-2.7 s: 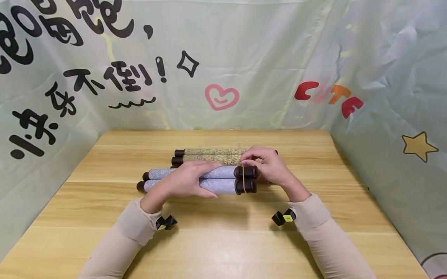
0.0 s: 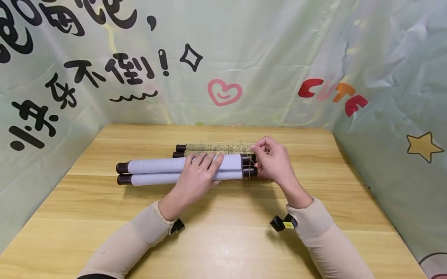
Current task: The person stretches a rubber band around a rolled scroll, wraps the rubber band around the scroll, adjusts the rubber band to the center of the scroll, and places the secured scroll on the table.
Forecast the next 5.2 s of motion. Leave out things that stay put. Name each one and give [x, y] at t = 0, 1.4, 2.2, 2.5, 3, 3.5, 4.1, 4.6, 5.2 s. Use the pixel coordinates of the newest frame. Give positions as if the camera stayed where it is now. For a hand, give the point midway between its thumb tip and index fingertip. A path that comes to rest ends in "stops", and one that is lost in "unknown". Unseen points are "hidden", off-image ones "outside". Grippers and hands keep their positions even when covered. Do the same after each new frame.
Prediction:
light blue rolled scroll: [187, 170] [191, 161] [188, 157] [187, 156] [186, 157] [185, 159] [184, 161] [184, 165] [187, 170]
tan rubber band: [250, 164] [248, 147] [244, 142] [241, 140] [238, 139] [230, 136] [232, 140] [235, 145] [239, 152]
left hand: [225, 168] [221, 157] [218, 151] [216, 150] [215, 150] [212, 149] [212, 151] [215, 154] [219, 162]
right hand: [256, 149] [264, 142] [259, 145] [252, 147] [246, 153] [245, 152] [253, 144] [250, 144] [252, 148]

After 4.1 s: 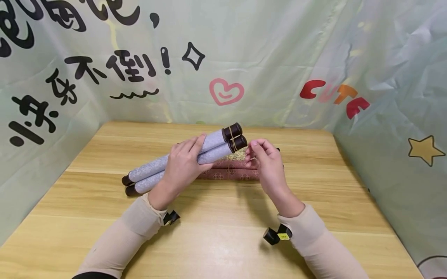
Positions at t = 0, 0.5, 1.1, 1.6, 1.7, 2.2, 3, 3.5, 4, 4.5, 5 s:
light blue rolled scroll: [185, 160] [185, 164] [188, 169] [188, 174] [189, 175] [190, 179] [190, 182] [186, 172] [183, 166] [179, 168] [175, 169]
tan rubber band: [233, 140] [236, 145] [240, 152] [243, 158] [242, 157] [239, 162] [232, 167] [230, 152] [227, 144] [227, 147] [228, 159]
left hand: [213, 151] [216, 154] [220, 161] [223, 167] [223, 167] [225, 171] [226, 172] [220, 161] [215, 153] [214, 154] [218, 164]
right hand: [254, 145] [252, 145] [253, 149] [248, 157] [246, 159] [245, 160] [235, 164] [234, 160] [231, 159] [224, 166] [231, 160]

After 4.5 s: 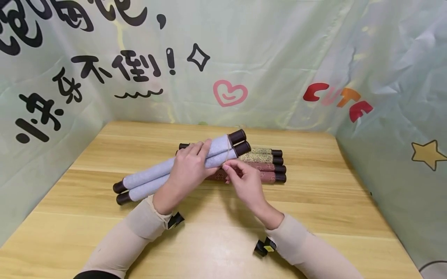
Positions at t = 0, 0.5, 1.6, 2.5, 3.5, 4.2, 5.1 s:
light blue rolled scroll: [183, 167] [179, 169] [190, 175] [204, 181] [218, 181] [222, 181] [220, 173]
tan rubber band: [231, 147] [232, 159] [237, 168] [244, 187] [257, 183] [261, 182] [267, 177]
left hand: [218, 154] [221, 164] [227, 172] [236, 182] [223, 182] [206, 183] [207, 174]
right hand: [228, 166] [235, 161] [244, 169] [241, 182] [254, 182] [259, 181] [264, 176]

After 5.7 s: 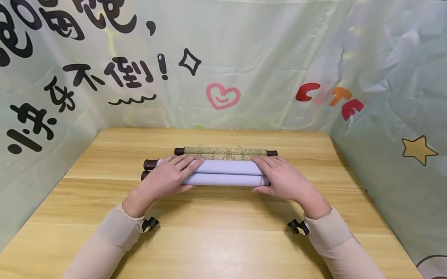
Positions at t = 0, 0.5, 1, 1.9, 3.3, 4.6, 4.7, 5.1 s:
light blue rolled scroll: [212, 173] [210, 171] [210, 172] [213, 172] [216, 174] [222, 179] stops
tan rubber band: [262, 176] [261, 170] [260, 172] [257, 172] [256, 177] hidden hidden [253, 176]
left hand: [202, 174] [200, 173] [201, 174] [203, 175] [205, 176] [210, 181] stops
right hand: [257, 174] [265, 170] [262, 173] [261, 173] [253, 176] [244, 182] [247, 181] [254, 178]

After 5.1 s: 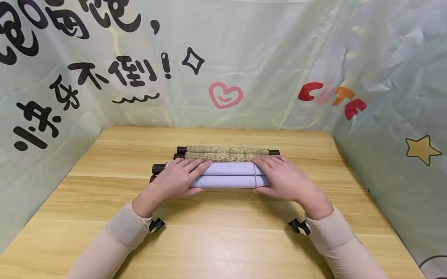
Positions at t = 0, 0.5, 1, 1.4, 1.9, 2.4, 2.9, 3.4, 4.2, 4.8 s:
light blue rolled scroll: [221, 175] [224, 177] [221, 174] [222, 176] [225, 178] [227, 180] [224, 176] [228, 179] [225, 177] [228, 181]
tan rubber band: [255, 175] [253, 175] [251, 174] [253, 180] [251, 178] [249, 177] [247, 176] [245, 182] [243, 178] [241, 186]
left hand: [211, 177] [213, 178] [211, 177] [213, 178] [214, 180] [217, 182] [214, 178] [217, 180] [215, 179] [218, 183]
right hand: [256, 177] [248, 180] [255, 177] [253, 178] [246, 180] [241, 183] [251, 177] [243, 181] [246, 178] [238, 183]

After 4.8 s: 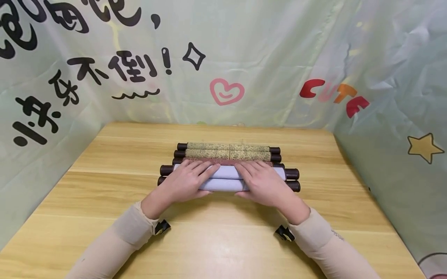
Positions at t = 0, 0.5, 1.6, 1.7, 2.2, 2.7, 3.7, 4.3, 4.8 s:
tan rubber band: [242, 183] [241, 174] [238, 182] [238, 182] [239, 180] [235, 178] [235, 181] [234, 170] [232, 173]
right hand: [239, 181] [244, 176] [235, 183] [237, 181] [239, 179] [236, 180] [236, 182] [255, 172] [257, 175]

